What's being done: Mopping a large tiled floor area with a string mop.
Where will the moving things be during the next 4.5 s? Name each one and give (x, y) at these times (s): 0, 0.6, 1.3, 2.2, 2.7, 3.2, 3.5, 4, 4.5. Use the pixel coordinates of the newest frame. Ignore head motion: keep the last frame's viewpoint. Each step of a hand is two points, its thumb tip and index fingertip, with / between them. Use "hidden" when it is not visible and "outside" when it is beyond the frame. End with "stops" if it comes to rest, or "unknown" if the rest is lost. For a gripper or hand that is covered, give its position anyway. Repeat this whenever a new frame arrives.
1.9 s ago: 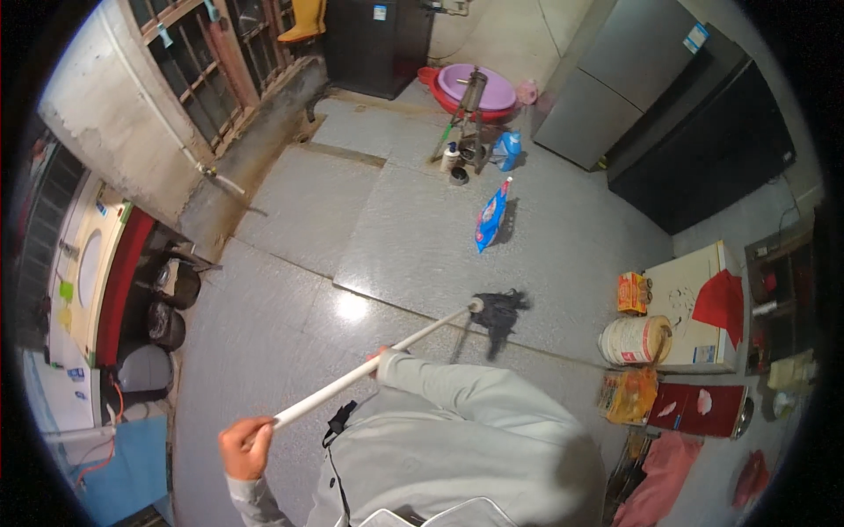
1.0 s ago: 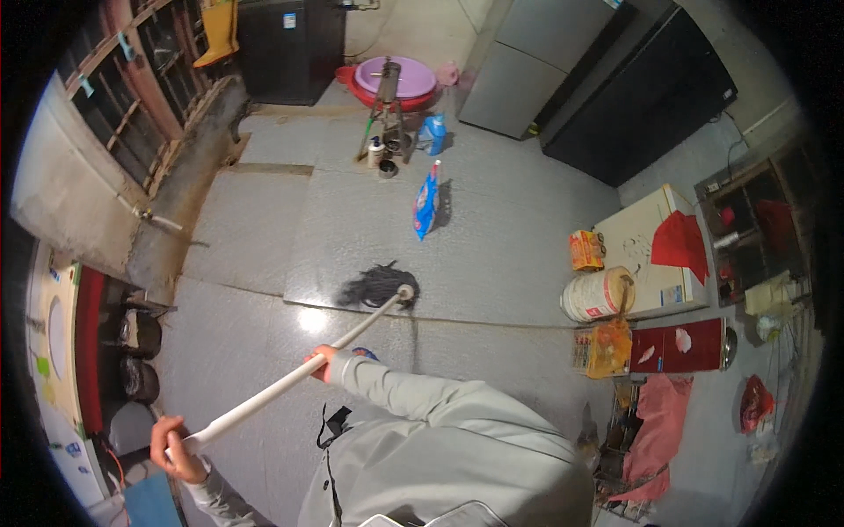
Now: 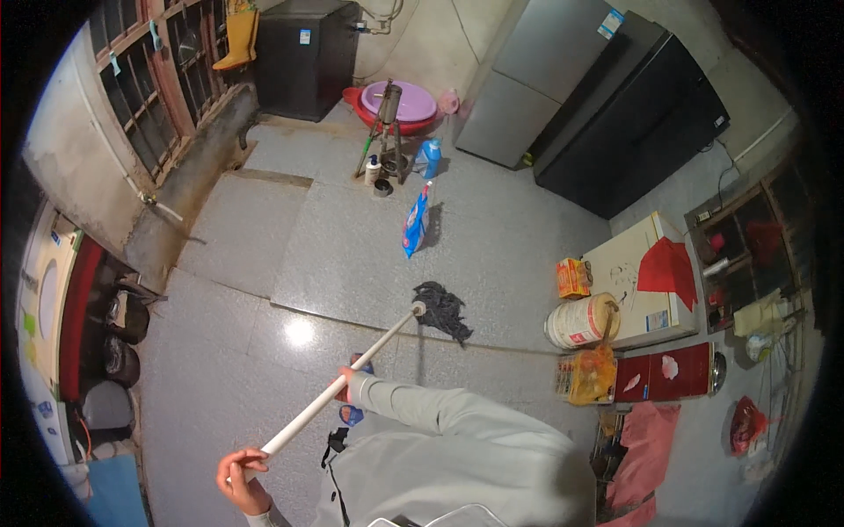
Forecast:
string mop with white handle: (367, 356) (449, 283) (499, 257) (429, 335) (448, 278) (426, 301) (411, 329) (496, 310) (500, 329)
blue detergent pouch: (417, 221) (417, 221) (417, 221) (424, 226) (423, 202) (430, 190) stops
left hand: (243, 464)/(254, 458) (426, 371)/(429, 355) (499, 356)/(495, 328) (414, 476)/(414, 465) (435, 369)/(433, 360) (436, 429)/(432, 423) (443, 474)/(434, 466) (440, 374)/(437, 364) (444, 406)/(441, 398)
right hand: (340, 368)/(338, 376) (408, 327)/(398, 340) (448, 308)/(436, 317) (387, 366)/(383, 372) (411, 300)/(407, 305) (388, 341)/(385, 348) (368, 358)/(370, 363) (450, 326)/(451, 330) (453, 350)/(453, 352)

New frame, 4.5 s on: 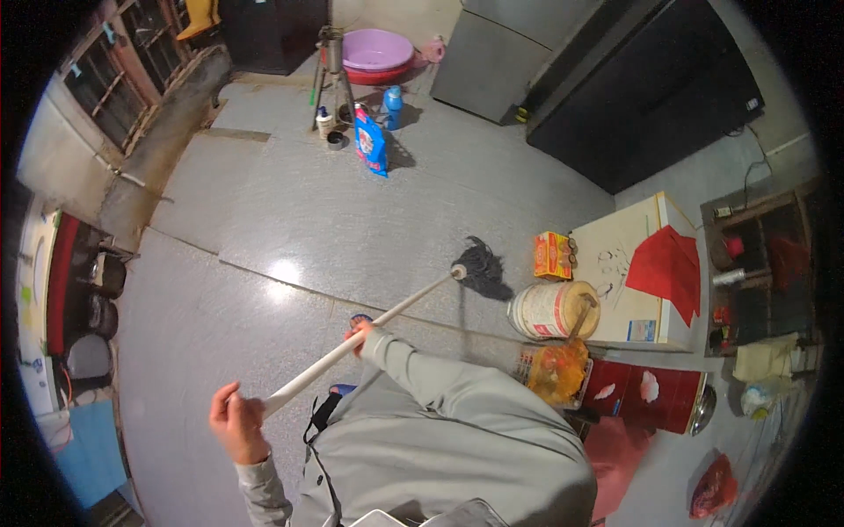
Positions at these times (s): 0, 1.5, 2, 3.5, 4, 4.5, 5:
string mop with white handle: (388, 315) (365, 363) (252, 352) (344, 282) (226, 307) (253, 306) (249, 270)
left hand: (234, 397)/(236, 387) (205, 433)/(208, 427) outside (218, 385)/(222, 379) (260, 433)/(260, 428) (242, 474)/(240, 464) (263, 362)/(262, 353)
right hand: (357, 326)/(358, 328) (351, 364)/(350, 366) (251, 385)/(253, 388) (335, 303)/(334, 307) (238, 325)/(242, 330) (268, 318)/(272, 323) (262, 279)/(264, 288)

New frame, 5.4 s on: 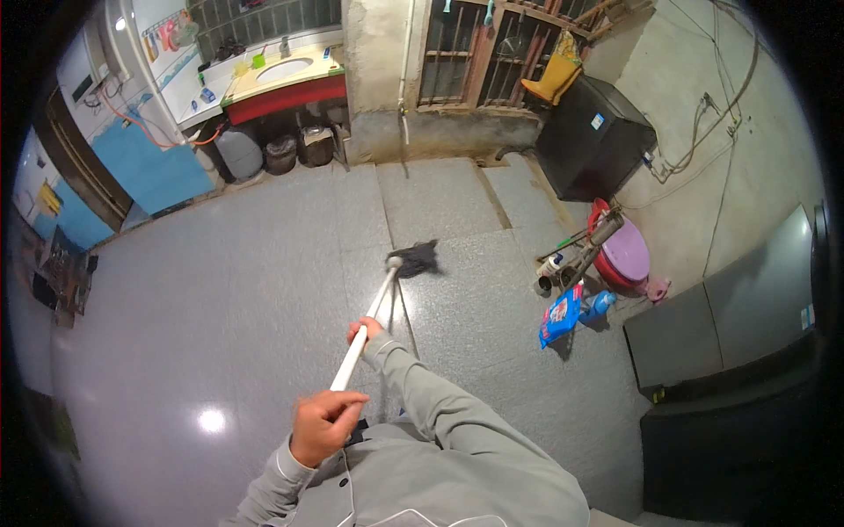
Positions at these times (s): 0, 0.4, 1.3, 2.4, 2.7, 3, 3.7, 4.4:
string mop with white handle: (372, 312) (404, 307) (469, 320) (319, 343) (312, 332) (276, 402) (281, 351) (256, 340)
left hand: (357, 407)/(363, 401) (427, 459)/(437, 452) (415, 386)/(430, 379) (321, 444)/(317, 438) (323, 415)/(323, 407) (257, 476)/(252, 465) (274, 434)/(270, 428) (258, 438)/(254, 425)
right hand: (364, 318)/(359, 324) (386, 316)/(398, 326) (452, 327)/(443, 331) (327, 348)/(332, 353) (328, 359)/(326, 363) (297, 382)/(293, 395) (298, 356)/(297, 362) (292, 361)/(291, 371)

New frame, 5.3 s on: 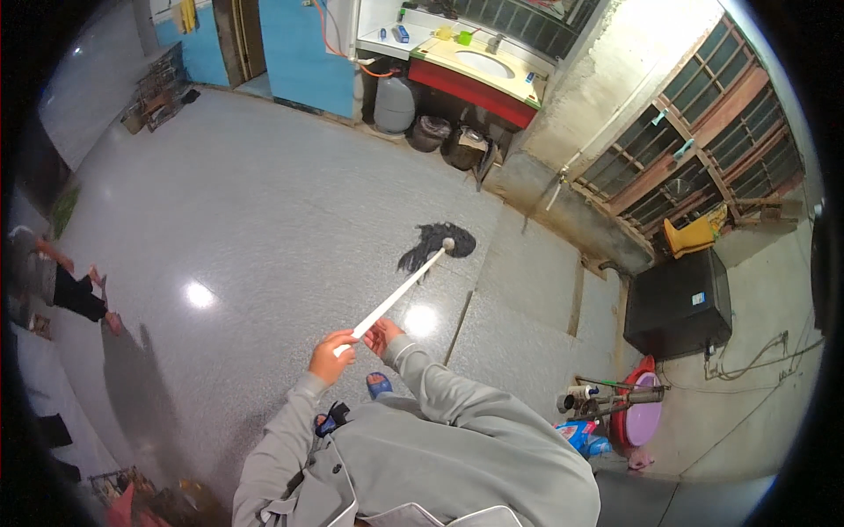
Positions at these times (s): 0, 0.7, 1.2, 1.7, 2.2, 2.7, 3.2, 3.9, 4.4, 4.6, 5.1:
string mop with white handle: (402, 289) (335, 362) (386, 310) (370, 330) (291, 380) (335, 289) (304, 345) (299, 325) (323, 284) (297, 332) (300, 343)
left hand: (347, 351)/(352, 342) (206, 452)/(203, 437) (322, 386)/(320, 367) (301, 418)/(305, 404) (205, 492)/(199, 476) (307, 373)/(312, 362) (260, 440)/(262, 424) (276, 408)/(276, 399) (298, 384)/(301, 372) (254, 442)/(256, 428) (278, 450)/(277, 437)
right hand: (379, 321)/(371, 325) (309, 368)/(304, 382) (370, 321)/(362, 327) (352, 338)/(344, 347) (273, 391)/(275, 405) (325, 339)/(318, 346) (314, 359)/(307, 365) (312, 338)/(310, 345) (316, 375)/(310, 347) (284, 411)/(264, 390) (277, 439)/(275, 426)

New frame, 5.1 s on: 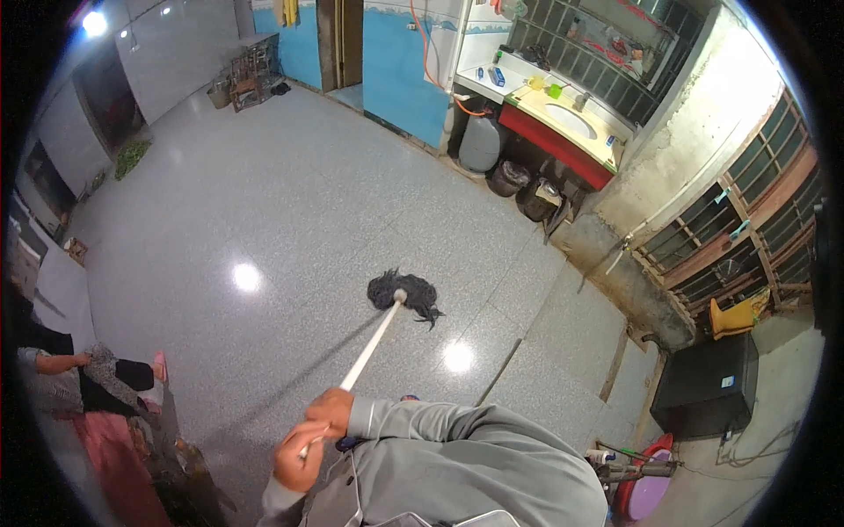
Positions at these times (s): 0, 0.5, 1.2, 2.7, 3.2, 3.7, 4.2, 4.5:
string mop with white handle: (369, 349) (467, 268) (464, 377) (429, 351) (409, 249) (423, 370) (370, 287) (353, 281)
left hand: (321, 442)/(325, 430) (393, 446)/(399, 431) (421, 419)/(432, 416) (430, 412)/(439, 409) (380, 417)/(388, 413) (415, 411)/(424, 407) (382, 419)/(389, 412) (386, 422)/(393, 415)
right hand: (316, 432)/(317, 420) (462, 306)/(468, 301) (519, 417)/(522, 419) (465, 426)/(464, 427) (416, 276)/(422, 269) (493, 432)/(489, 434) (429, 315)/(426, 310) (374, 326)/(378, 311)

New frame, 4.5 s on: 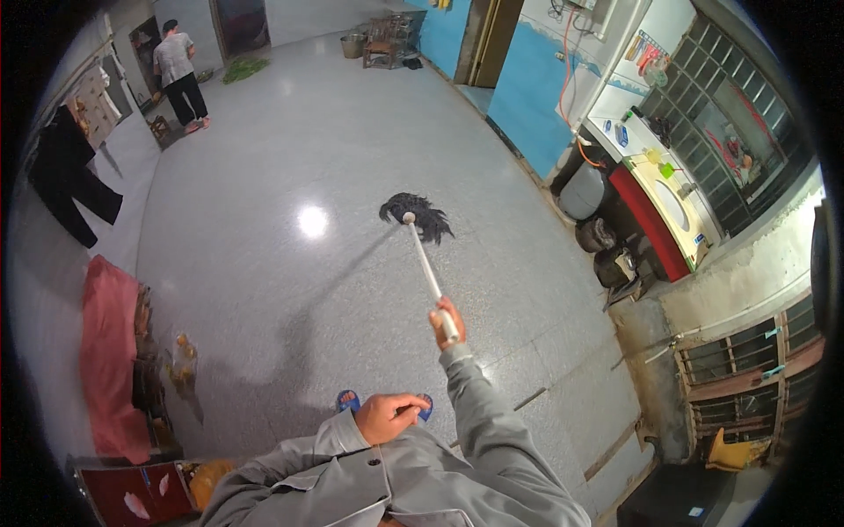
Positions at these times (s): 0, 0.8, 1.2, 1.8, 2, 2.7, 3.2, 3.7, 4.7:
string mop with white handle: (427, 267) (411, 336) (359, 277) (413, 364) (409, 346) (332, 284) (364, 364) (288, 289) (227, 288)
left hand: (414, 411)/(423, 406) (423, 403)/(433, 399) (390, 398)/(397, 389) (448, 409)/(456, 404) (436, 402)/(443, 396) (383, 401)/(387, 394) (385, 400)/(393, 393) (316, 394)/(314, 378) (242, 398)/(235, 380)
right hand: (430, 317)/(438, 305) (483, 401)/(477, 397) (378, 321)/(382, 310) (483, 438)/(480, 436) (486, 408)/(475, 407) (364, 327)/(367, 315) (459, 430)/(455, 430) (327, 317)/(326, 309) (236, 318)/(236, 315)

